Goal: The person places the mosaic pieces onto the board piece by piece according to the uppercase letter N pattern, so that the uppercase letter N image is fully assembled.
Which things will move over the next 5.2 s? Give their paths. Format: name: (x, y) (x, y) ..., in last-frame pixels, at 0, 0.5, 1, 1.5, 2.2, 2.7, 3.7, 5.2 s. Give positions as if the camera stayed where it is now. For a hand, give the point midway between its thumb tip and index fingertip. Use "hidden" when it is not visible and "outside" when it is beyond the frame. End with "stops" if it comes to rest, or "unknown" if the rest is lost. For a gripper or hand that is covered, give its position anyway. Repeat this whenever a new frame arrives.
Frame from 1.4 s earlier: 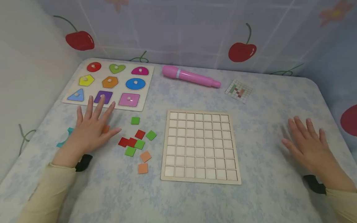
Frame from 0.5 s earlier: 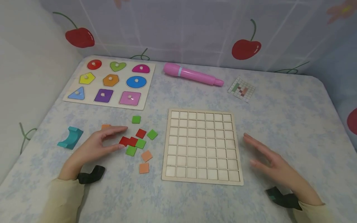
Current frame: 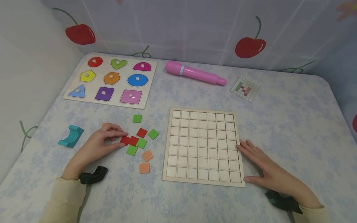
red square mosaic tile: (126, 141) (123, 141) (122, 141) (122, 142) (149, 134) (187, 133) (193, 142) (193, 142)
left hand: (126, 140) (126, 142) (125, 144) (124, 143) (151, 132) (188, 131) (195, 139) (156, 134)

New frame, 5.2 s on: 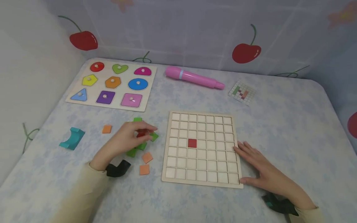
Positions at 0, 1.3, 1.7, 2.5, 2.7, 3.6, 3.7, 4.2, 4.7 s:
red square mosaic tile: hidden (132, 143) (132, 141) (200, 149) (201, 150) (202, 154) stops
left hand: (156, 135) (132, 144) (133, 140) (200, 147) (201, 148) (202, 152) (202, 152) (157, 130) (143, 135)

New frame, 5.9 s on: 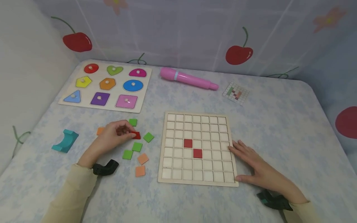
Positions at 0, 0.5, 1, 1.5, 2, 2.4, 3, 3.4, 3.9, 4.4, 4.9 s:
red square mosaic tile: (136, 135) (165, 128) (209, 156) (208, 162) stops
green square mosaic tile: (128, 154) (128, 154) (128, 154) (128, 154) (128, 154) (128, 154) (128, 154) (128, 154) (128, 154) (127, 152) (150, 144)
left hand: (136, 134) (166, 127) (208, 153) (209, 160) (209, 163) (208, 164) (158, 135) (130, 145) (131, 155) (129, 150) (151, 141)

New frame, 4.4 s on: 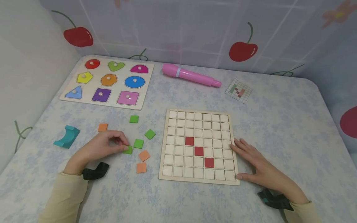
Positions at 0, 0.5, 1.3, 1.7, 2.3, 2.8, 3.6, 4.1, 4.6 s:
green square mosaic tile: (128, 149) (151, 142) (178, 158) (179, 160) stops
green square mosaic tile: (138, 144) (138, 144) (138, 144) (138, 144) (138, 144) (139, 145) (138, 146) (138, 146) (151, 140)
left hand: (130, 148) (153, 139) (179, 155) (178, 158) (142, 139) (141, 144) (140, 144) (139, 144) (152, 138)

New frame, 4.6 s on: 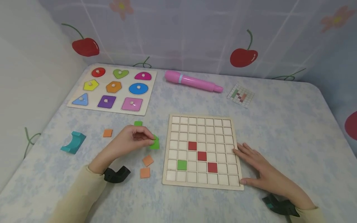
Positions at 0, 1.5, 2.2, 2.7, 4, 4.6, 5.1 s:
green square mosaic tile: (155, 144) (183, 154) stops
green square mosaic tile: (138, 124) (138, 124) (138, 124) (138, 126) (177, 135) (183, 143) (184, 145)
left hand: (155, 142) (180, 146) (139, 122) (140, 125) (178, 132) (184, 140) (183, 142)

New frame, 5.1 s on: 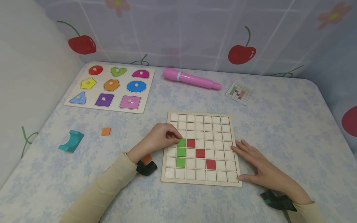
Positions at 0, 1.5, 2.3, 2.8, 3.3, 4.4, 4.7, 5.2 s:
green square mosaic tile: hidden (153, 137) (151, 135) (166, 128) (181, 130) (182, 134) stops
left hand: (182, 140) (156, 138) (153, 136) (167, 126) (182, 127) (182, 131) (163, 127) (114, 128)

